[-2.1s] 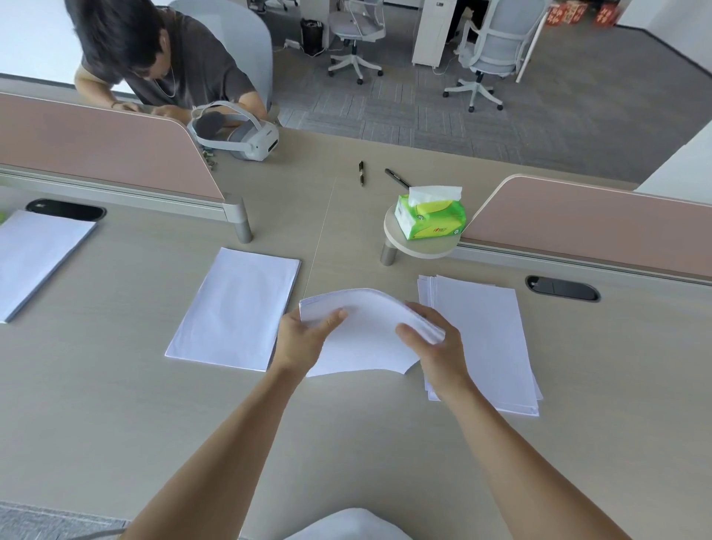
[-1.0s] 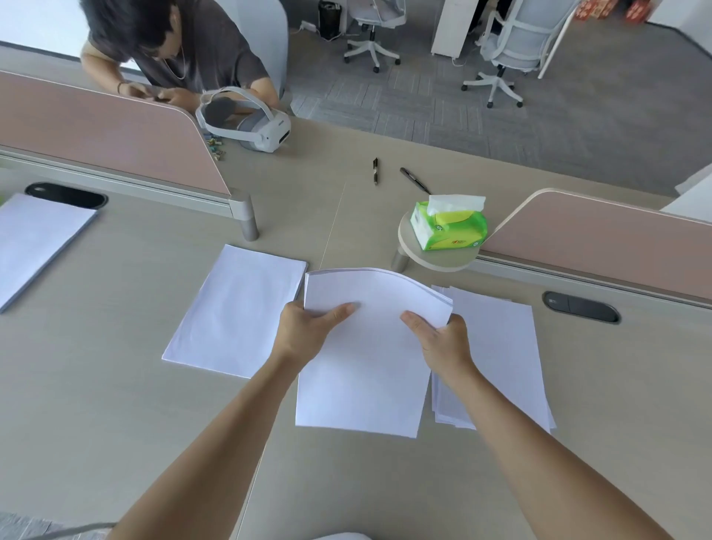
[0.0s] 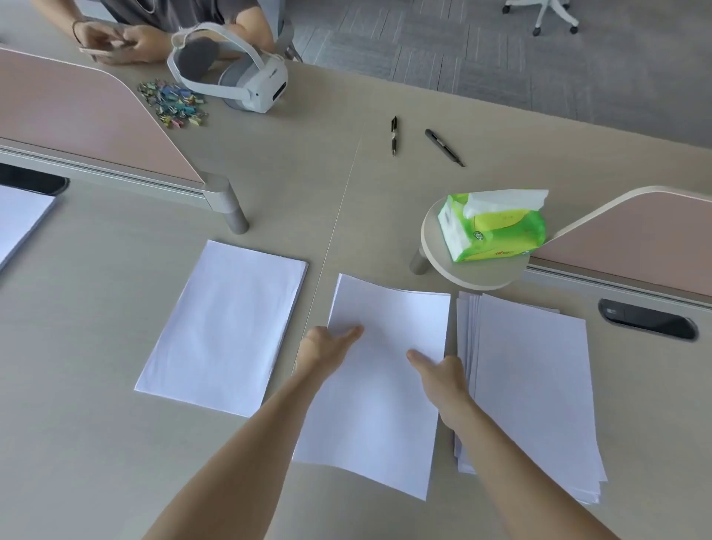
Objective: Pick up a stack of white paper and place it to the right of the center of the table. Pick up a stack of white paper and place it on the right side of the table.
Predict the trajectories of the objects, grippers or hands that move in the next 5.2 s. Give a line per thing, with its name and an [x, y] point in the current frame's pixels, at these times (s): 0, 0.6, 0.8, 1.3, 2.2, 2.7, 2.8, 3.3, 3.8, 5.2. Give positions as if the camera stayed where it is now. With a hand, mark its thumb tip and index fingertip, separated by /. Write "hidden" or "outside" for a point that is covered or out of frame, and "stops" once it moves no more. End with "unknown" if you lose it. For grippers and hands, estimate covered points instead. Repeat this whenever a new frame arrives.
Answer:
stack of white paper: [378, 381] [377, 363] [373, 360] stops
stack of white paper: [533, 392] [533, 392] [533, 392] [533, 392] [533, 392] [533, 392] [533, 392] [533, 392] [533, 392] [556, 393]
left hand: [361, 324]/[351, 341] [351, 307]/[329, 307] [348, 307]/[321, 310] [344, 313]/[327, 315] [312, 369]/[303, 382] [344, 386]/[326, 374] [383, 385]/[362, 369] [501, 378]/[469, 370] [502, 384]/[487, 392] [538, 363]/[531, 377]
right hand: [411, 351]/[414, 369] [405, 328]/[423, 340] [401, 327]/[420, 339] [407, 344]/[419, 360] [417, 389]/[419, 398] [448, 404]/[468, 419] [494, 406]/[514, 420] [590, 406]/[605, 422] [566, 400]/[579, 417] [590, 383]/[612, 408]

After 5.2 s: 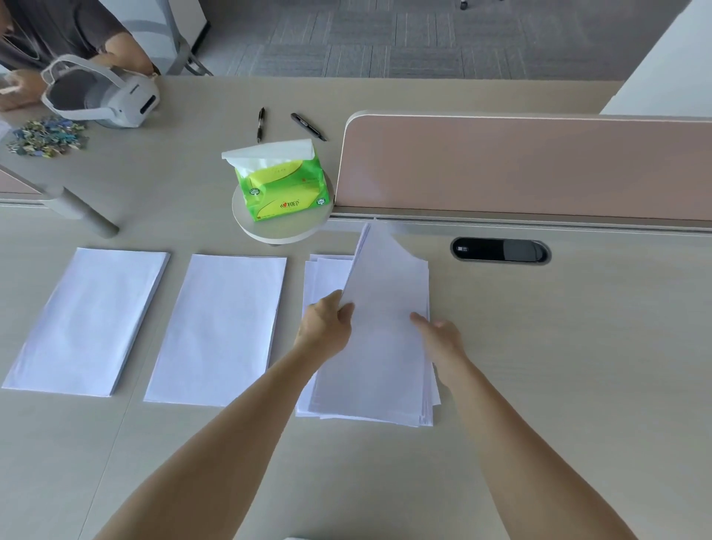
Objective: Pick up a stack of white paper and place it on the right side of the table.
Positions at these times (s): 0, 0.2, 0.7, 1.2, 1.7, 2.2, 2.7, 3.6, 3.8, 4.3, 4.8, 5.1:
stack of white paper: [378, 328] [398, 336] [353, 454] [337, 536] outside outside outside [708, 467] [706, 469] [710, 473] [686, 455] [710, 453]
left hand: [344, 301]/[339, 316] [351, 321]/[347, 333] [310, 454]/[302, 431] [288, 523]/[274, 482] outside/[273, 507] outside [483, 517]/[482, 518] [645, 403]/[618, 413] [658, 429]/[619, 418] [668, 425]/[647, 423] [684, 441]/[624, 430] [697, 437]/[627, 421]
right hand: [413, 314]/[429, 334] [434, 318]/[426, 317] [385, 490]/[394, 487] outside outside outside outside outside outside outside outside outside

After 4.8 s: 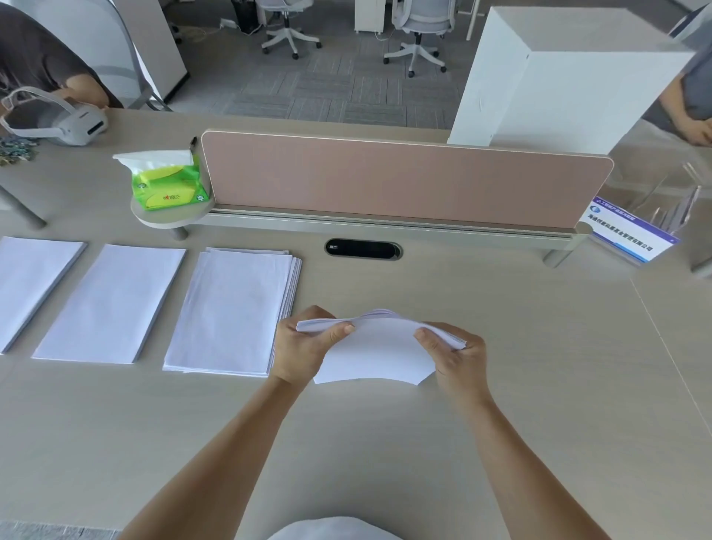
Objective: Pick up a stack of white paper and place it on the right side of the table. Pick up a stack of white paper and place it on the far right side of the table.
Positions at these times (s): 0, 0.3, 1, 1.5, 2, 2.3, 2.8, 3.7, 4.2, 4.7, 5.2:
stack of white paper: [376, 347] [383, 342] [385, 339] [383, 341] [382, 308] [381, 315] [373, 323] [367, 321] [367, 318] [362, 313] [365, 312]
left hand: [356, 327]/[339, 331] [354, 320]/[338, 324] [360, 320]/[347, 319] [362, 320]/[351, 321] [348, 245]/[331, 270] [349, 230]/[334, 254] [335, 287]/[337, 300] [337, 256]/[330, 276] [326, 283]/[323, 304] [320, 320]/[322, 335] [238, 315]/[230, 324]
right hand: [416, 332]/[415, 331] [418, 325]/[421, 322] [418, 332]/[426, 325] [419, 331]/[426, 327] [429, 274]/[437, 290] [427, 271]/[430, 286] [409, 286]/[408, 297] [399, 272]/[402, 273] [416, 301]/[417, 311] [404, 332]/[409, 328] [315, 312]/[315, 313]

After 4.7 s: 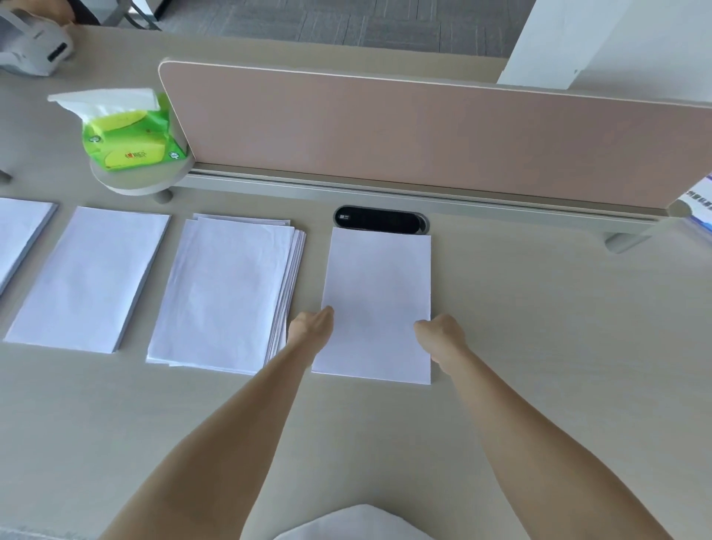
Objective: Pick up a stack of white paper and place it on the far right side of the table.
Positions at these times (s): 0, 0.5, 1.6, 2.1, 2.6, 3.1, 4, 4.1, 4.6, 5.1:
left hand: [325, 313]/[327, 332] [224, 310]/[214, 325] [181, 298]/[175, 304] [172, 296]/[167, 302] [176, 296]/[167, 309] [186, 295]/[174, 307] stops
right hand: [426, 333]/[433, 331] [317, 312]/[317, 314] [259, 292]/[257, 297] [245, 283]/[252, 283] [251, 290]/[274, 279] [238, 286]/[241, 289] [246, 281]/[262, 285] [247, 282]/[264, 284] [253, 280]/[257, 287] [243, 279]/[262, 284]

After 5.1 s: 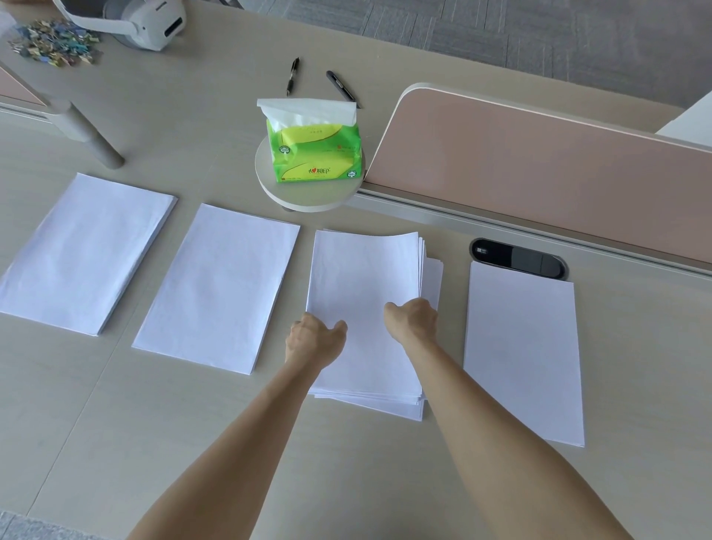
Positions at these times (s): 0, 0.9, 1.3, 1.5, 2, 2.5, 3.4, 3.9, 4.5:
stack of white paper: [364, 315] [363, 314] [363, 307] [384, 301] [618, 451] outside outside outside outside
left hand: [337, 323]/[316, 331] [336, 321]/[313, 329] [332, 308]/[298, 305] [344, 280]/[338, 268] [575, 485]/[582, 486] outside outside outside outside
right hand: [391, 310]/[402, 315] [399, 307]/[412, 312] [403, 301]/[401, 296] [434, 308]/[427, 296] [696, 499]/[697, 496] outside outside outside outside

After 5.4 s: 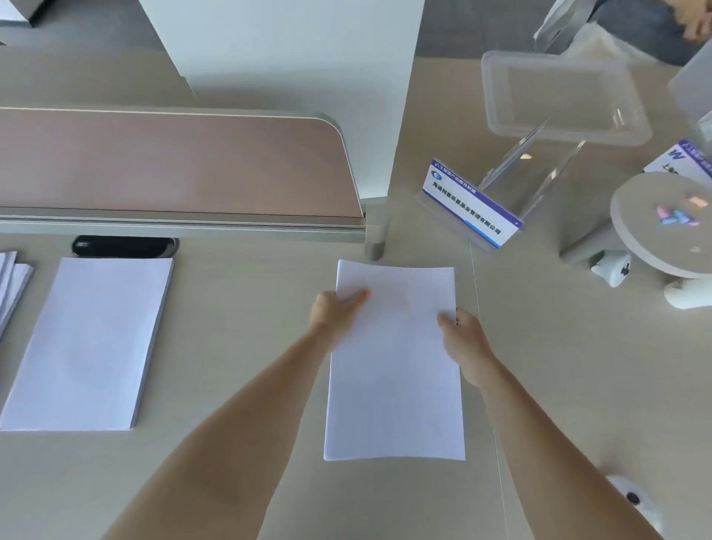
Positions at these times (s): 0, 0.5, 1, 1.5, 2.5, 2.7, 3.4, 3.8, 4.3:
stack of white paper: [395, 359] [401, 357] [403, 351] [403, 342] [449, 316] stops
left hand: [367, 291]/[350, 311] [378, 284]/[346, 296] [363, 298]/[362, 306] [349, 377]/[349, 393] outside outside outside outside outside
right hand: [441, 314]/[447, 327] [452, 317]/[473, 329] [439, 330]/[459, 335] [448, 382]/[469, 404] outside outside outside outside outside

